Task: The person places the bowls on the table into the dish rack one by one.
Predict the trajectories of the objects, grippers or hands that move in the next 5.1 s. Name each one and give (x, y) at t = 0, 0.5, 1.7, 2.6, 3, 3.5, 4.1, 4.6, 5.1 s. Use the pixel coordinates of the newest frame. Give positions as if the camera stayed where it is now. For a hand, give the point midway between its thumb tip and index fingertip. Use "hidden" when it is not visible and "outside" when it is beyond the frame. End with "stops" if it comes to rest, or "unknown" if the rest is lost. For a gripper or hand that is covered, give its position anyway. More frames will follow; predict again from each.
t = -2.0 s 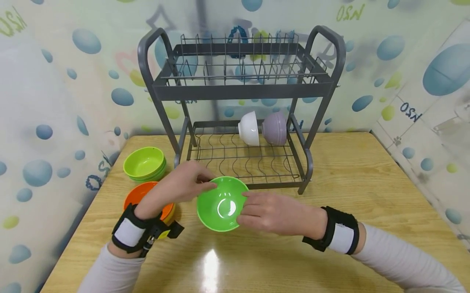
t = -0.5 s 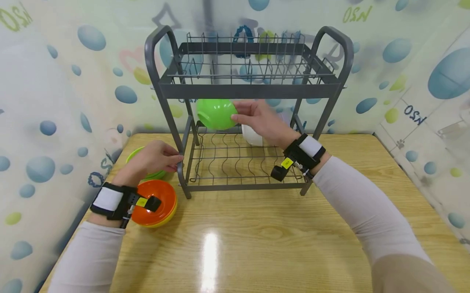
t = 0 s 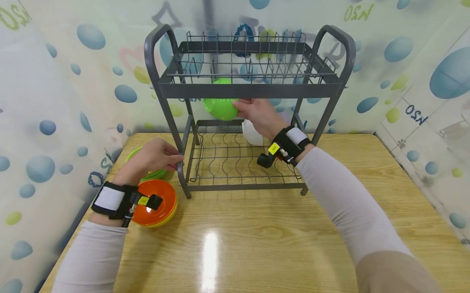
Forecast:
green plastic bowl: (221, 104) (222, 117) (227, 128) stops
right hand: (228, 101) (226, 112) (230, 123) (229, 124) (226, 126) (224, 127) (227, 126) (240, 138) (259, 178)

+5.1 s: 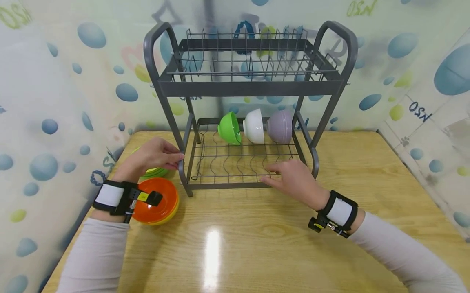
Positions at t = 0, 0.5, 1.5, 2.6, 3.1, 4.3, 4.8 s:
orange plastic bowl: (156, 201) (156, 201) (156, 201) (153, 200) (151, 201) (193, 201) (212, 203)
left hand: (180, 158) (179, 158) (133, 185) (135, 194) (133, 192) (182, 189) (202, 189)
right hand: (259, 176) (266, 187) (268, 186) (268, 186) (268, 186) (269, 186) (252, 191)

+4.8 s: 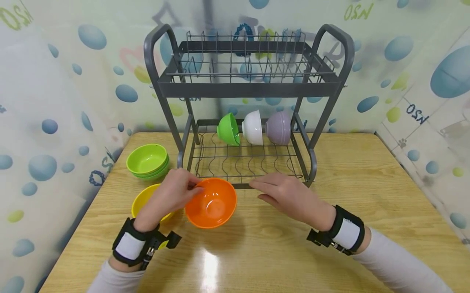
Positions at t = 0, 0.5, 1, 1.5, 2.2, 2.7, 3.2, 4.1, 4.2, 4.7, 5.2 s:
orange plastic bowl: (211, 203) (223, 207) (226, 207) (228, 194) (222, 167) (209, 144) (195, 121) (201, 111) (201, 112) (202, 120) (203, 125)
left hand: (200, 189) (214, 194) (217, 193) (192, 167) (175, 158) (179, 163) stops
right hand: (251, 192) (239, 215) (241, 219) (245, 205) (239, 180) (225, 153) (209, 123) (208, 106) (208, 108) (206, 118) (207, 122)

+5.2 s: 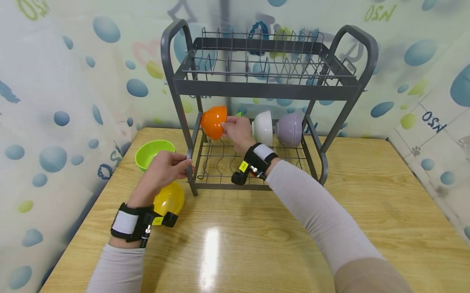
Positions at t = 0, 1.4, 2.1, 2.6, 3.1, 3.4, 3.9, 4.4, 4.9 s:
right hand: (217, 121) (212, 126) (209, 129) (208, 130) (217, 141) (238, 159) (278, 179) (291, 189) (297, 186)

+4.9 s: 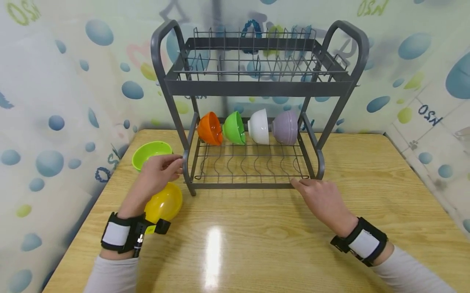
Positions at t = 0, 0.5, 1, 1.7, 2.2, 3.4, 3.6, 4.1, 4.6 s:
yellow plastic bowl: (163, 203) (163, 203) (163, 203) (161, 203) (161, 203) (201, 210) (209, 209) (227, 209) (237, 208)
left hand: (179, 160) (139, 170) (137, 186) (144, 196) (142, 197) (188, 195) (197, 194) (215, 194) (224, 196)
right hand: (294, 183) (295, 183) (295, 183) (294, 183) (294, 183) (294, 184) (292, 184) (264, 205) (249, 221)

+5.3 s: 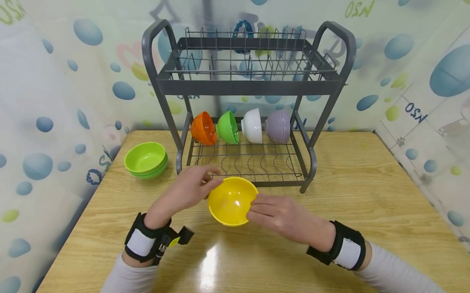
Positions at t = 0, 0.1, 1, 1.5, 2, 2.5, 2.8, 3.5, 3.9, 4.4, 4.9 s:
yellow plastic bowl: (234, 201) (235, 197) (267, 149) (280, 135) (282, 138) (284, 148) (284, 150) stops
left hand: (218, 178) (206, 167) (175, 153) (178, 155) stops
right hand: (245, 217) (248, 212) (281, 159) (289, 143) (291, 143) (292, 148) (291, 149) (289, 151) stops

